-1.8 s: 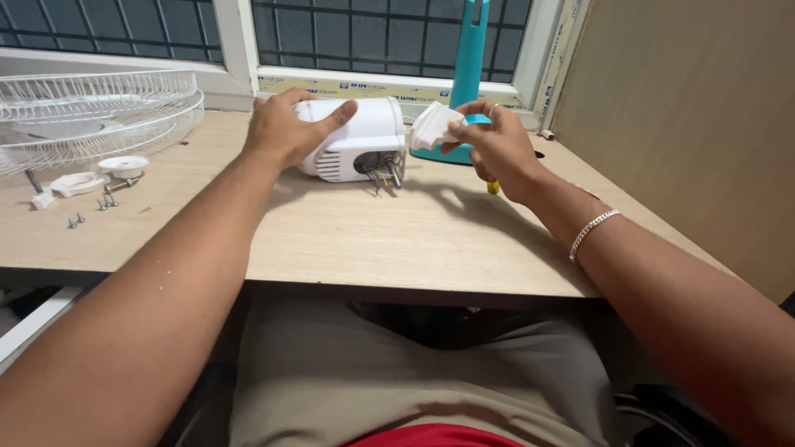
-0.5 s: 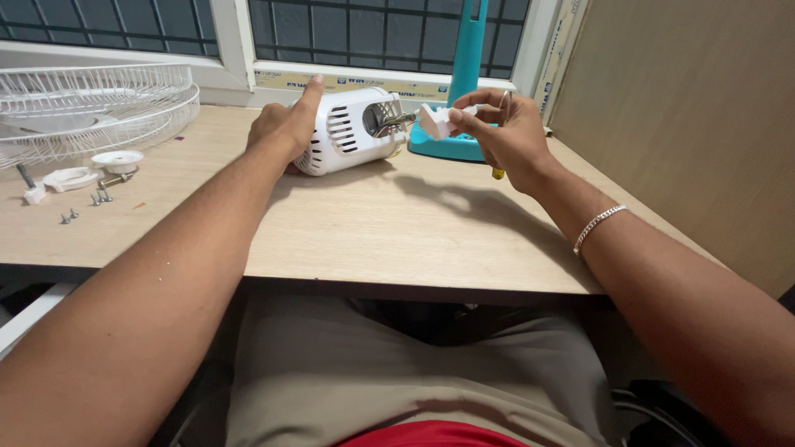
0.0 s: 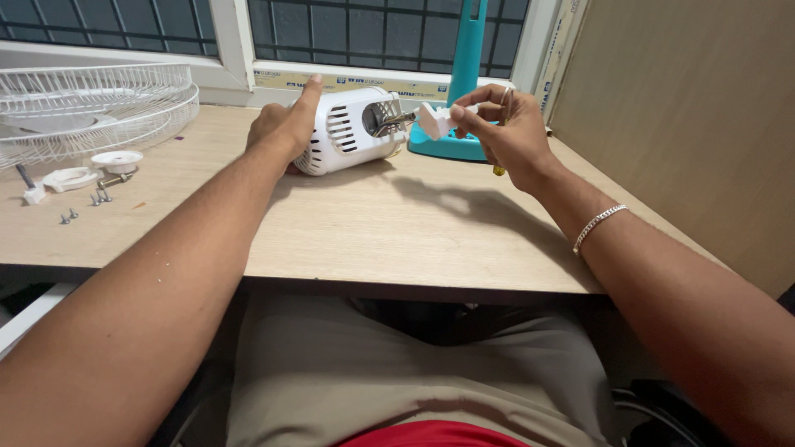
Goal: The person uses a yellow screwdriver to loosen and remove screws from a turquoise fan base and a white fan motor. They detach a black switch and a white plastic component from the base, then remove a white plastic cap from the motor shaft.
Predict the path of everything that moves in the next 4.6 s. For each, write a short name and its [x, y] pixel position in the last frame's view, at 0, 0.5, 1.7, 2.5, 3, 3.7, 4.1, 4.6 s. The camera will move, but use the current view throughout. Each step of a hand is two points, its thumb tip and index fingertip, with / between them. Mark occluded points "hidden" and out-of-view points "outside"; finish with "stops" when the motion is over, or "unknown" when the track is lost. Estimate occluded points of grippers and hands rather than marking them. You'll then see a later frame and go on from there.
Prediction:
white plastic neck bracket: [437, 120] [441, 132] [445, 124] [433, 126] [445, 129] [410, 134] [402, 133] [401, 130]
yellow screwdriver: [499, 166] hidden hidden hidden hidden [447, 128] [454, 136] [451, 137]
left hand: [318, 82]/[293, 122] [297, 87]/[295, 121] [298, 91]/[306, 128] [298, 89]/[305, 127] [298, 88]/[307, 126] [305, 87]/[306, 124] [345, 84]/[329, 102] [386, 109]/[355, 85]
right hand: [454, 110]/[458, 111] [447, 118]/[451, 118] [452, 127]/[455, 105] [443, 141]/[444, 113] [454, 139]/[456, 117] [419, 151]/[427, 132] [410, 161]/[430, 104] [407, 152]/[430, 104]

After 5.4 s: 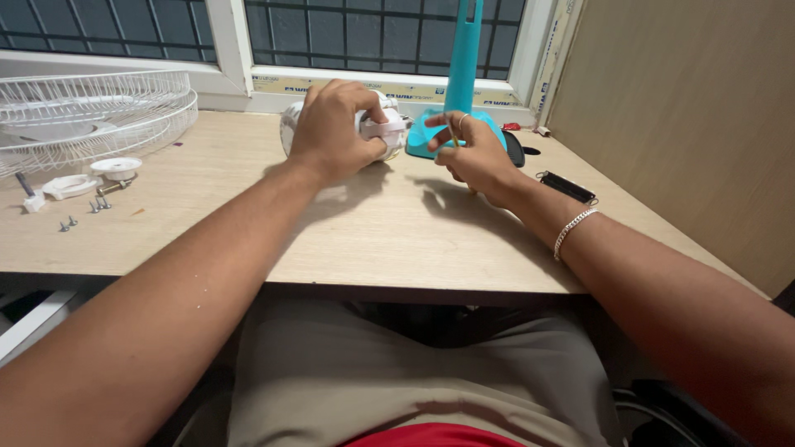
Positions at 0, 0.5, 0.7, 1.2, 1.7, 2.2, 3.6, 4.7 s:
white fan motor: [368, 134] [351, 132] [349, 130] [344, 125] [338, 132] [328, 129] [350, 122] [350, 125]
white plastic neck bracket: [385, 127] [371, 122] [373, 126] [370, 127] [365, 108] [349, 104] [381, 133] [396, 162]
yellow screwdriver: [455, 143] [435, 160] [431, 165] [431, 166] [431, 166] [430, 166] [440, 159] [431, 167]
left hand: [380, 141]/[377, 129] [362, 128]/[356, 116] [365, 131]/[359, 118] [392, 155]/[364, 111] [353, 111]/[327, 100] [323, 98]/[312, 97] [360, 127]/[339, 118] [364, 147]/[307, 94]
right hand: [440, 160]/[428, 126] [426, 172]/[414, 154] [426, 180]/[410, 161] [425, 182]/[411, 162] [426, 179]/[411, 162] [425, 177]/[411, 162] [425, 173]/[416, 155] [406, 178]/[400, 149]

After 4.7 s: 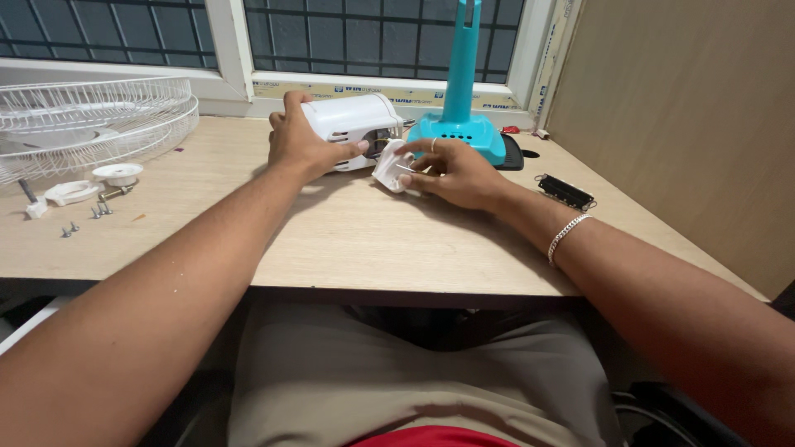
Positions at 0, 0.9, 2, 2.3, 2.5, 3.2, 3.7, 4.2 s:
white fan motor: [348, 130] [345, 131] [373, 139] [380, 134] [393, 134] [400, 120] [402, 138] [394, 145]
white plastic neck bracket: [394, 166] [397, 153] [408, 133] [408, 131] [417, 106] [354, 104] [354, 131] [342, 153]
yellow screwdriver: [429, 171] [434, 161] [462, 180] [469, 185] [461, 168] [469, 135] hidden hidden
left hand: [362, 152]/[306, 100] [363, 147]/[296, 105] [390, 163]/[391, 100] [401, 165]/[381, 97] [420, 148]/[389, 93] [389, 144]/[365, 101] [358, 179]/[361, 143] [334, 114]/[352, 147]
right hand: [404, 183]/[398, 154] [411, 179]/[409, 145] [429, 144]/[440, 101] [429, 132]/[450, 122] [439, 114]/[436, 127] [415, 155]/[446, 96] [402, 198]/[443, 111] [402, 193]/[431, 123]

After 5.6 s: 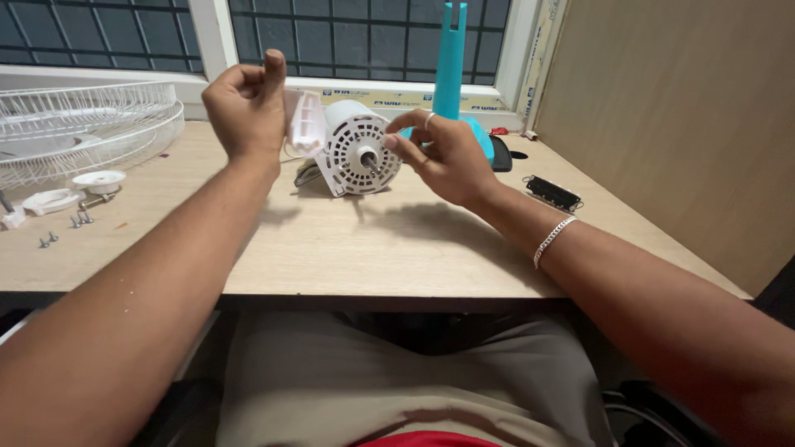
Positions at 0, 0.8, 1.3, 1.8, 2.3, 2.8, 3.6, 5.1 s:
white fan motor: [356, 147] [359, 152] [357, 149] [357, 149] [362, 143] [357, 140] [364, 142] [368, 188]
white plastic neck bracket: [304, 122] [490, 119] [547, 169] [559, 176] stops
yellow screwdriver: hidden hidden hidden [508, 116] [416, 122] [415, 140] [421, 142] [474, 179]
left hand: [282, 55]/[278, 93] [333, 105]/[333, 93] [356, 145]/[347, 114] [359, 140]/[344, 114] [358, 154]/[346, 114] [353, 169]/[329, 130] [368, 171]/[340, 140] [384, 209]/[328, 191]
right hand: [388, 141]/[389, 134] [514, 109]/[521, 118] [563, 155]/[594, 154] [512, 114]/[523, 117] [410, 136]/[417, 102] [400, 136]/[402, 130] [398, 132]/[400, 131] [454, 168]/[452, 174]

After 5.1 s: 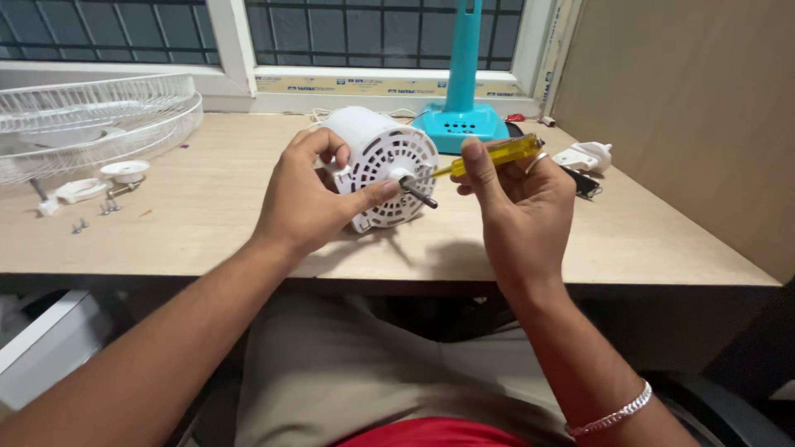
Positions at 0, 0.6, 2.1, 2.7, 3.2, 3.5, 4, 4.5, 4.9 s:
yellow screwdriver: [487, 158] [450, 151] [438, 164] [431, 161] [437, 155] [458, 140] [459, 144] [454, 121] [443, 97]
left hand: [394, 189]/[337, 171] [382, 178]/[328, 174] [380, 175]/[331, 173] [379, 176]/[330, 173] [379, 175]/[330, 172] [379, 171]/[330, 172] [371, 168]/[323, 173] stops
right hand: [466, 146]/[464, 152] [415, 144]/[437, 139] [420, 166]/[455, 140] [414, 169]/[439, 109] [428, 167]/[448, 105] [456, 151]/[480, 108] [459, 143]/[475, 128] [449, 117]/[464, 88] [439, 85]/[456, 53]

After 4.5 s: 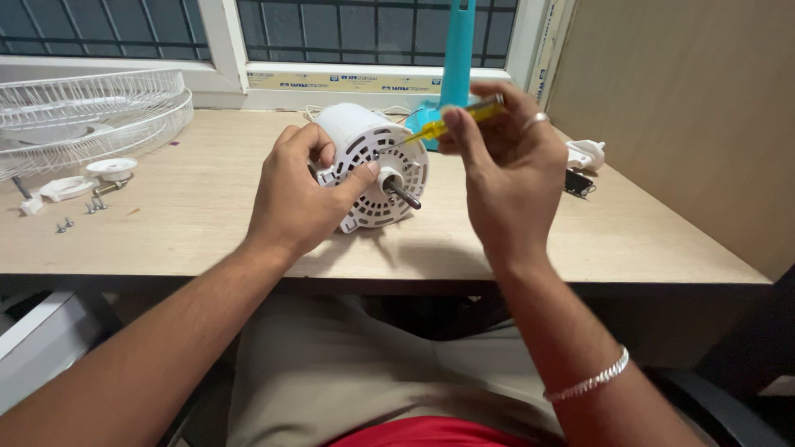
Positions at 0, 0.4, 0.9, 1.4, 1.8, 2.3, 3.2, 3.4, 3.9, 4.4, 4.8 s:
yellow screwdriver: [455, 120] [445, 97] [463, 149] [456, 151] [454, 155] [454, 157] [421, 184] [420, 183] [423, 189] [418, 187] [429, 194]
left hand: [370, 168]/[324, 173] [373, 168]/[325, 172] [372, 169]/[324, 173] [372, 167]/[326, 173] [366, 166]/[326, 172] [368, 164]/[326, 173] [370, 167]/[365, 149] stops
right hand: [450, 116]/[466, 87] [440, 85]/[457, 53] [469, 134]/[486, 137] [454, 144]/[480, 141] [452, 148]/[479, 147] [455, 148]/[480, 149] [433, 184]/[424, 186] [434, 185]/[426, 191] [410, 194]/[405, 193] [413, 194]/[408, 195] [412, 196]/[412, 185]

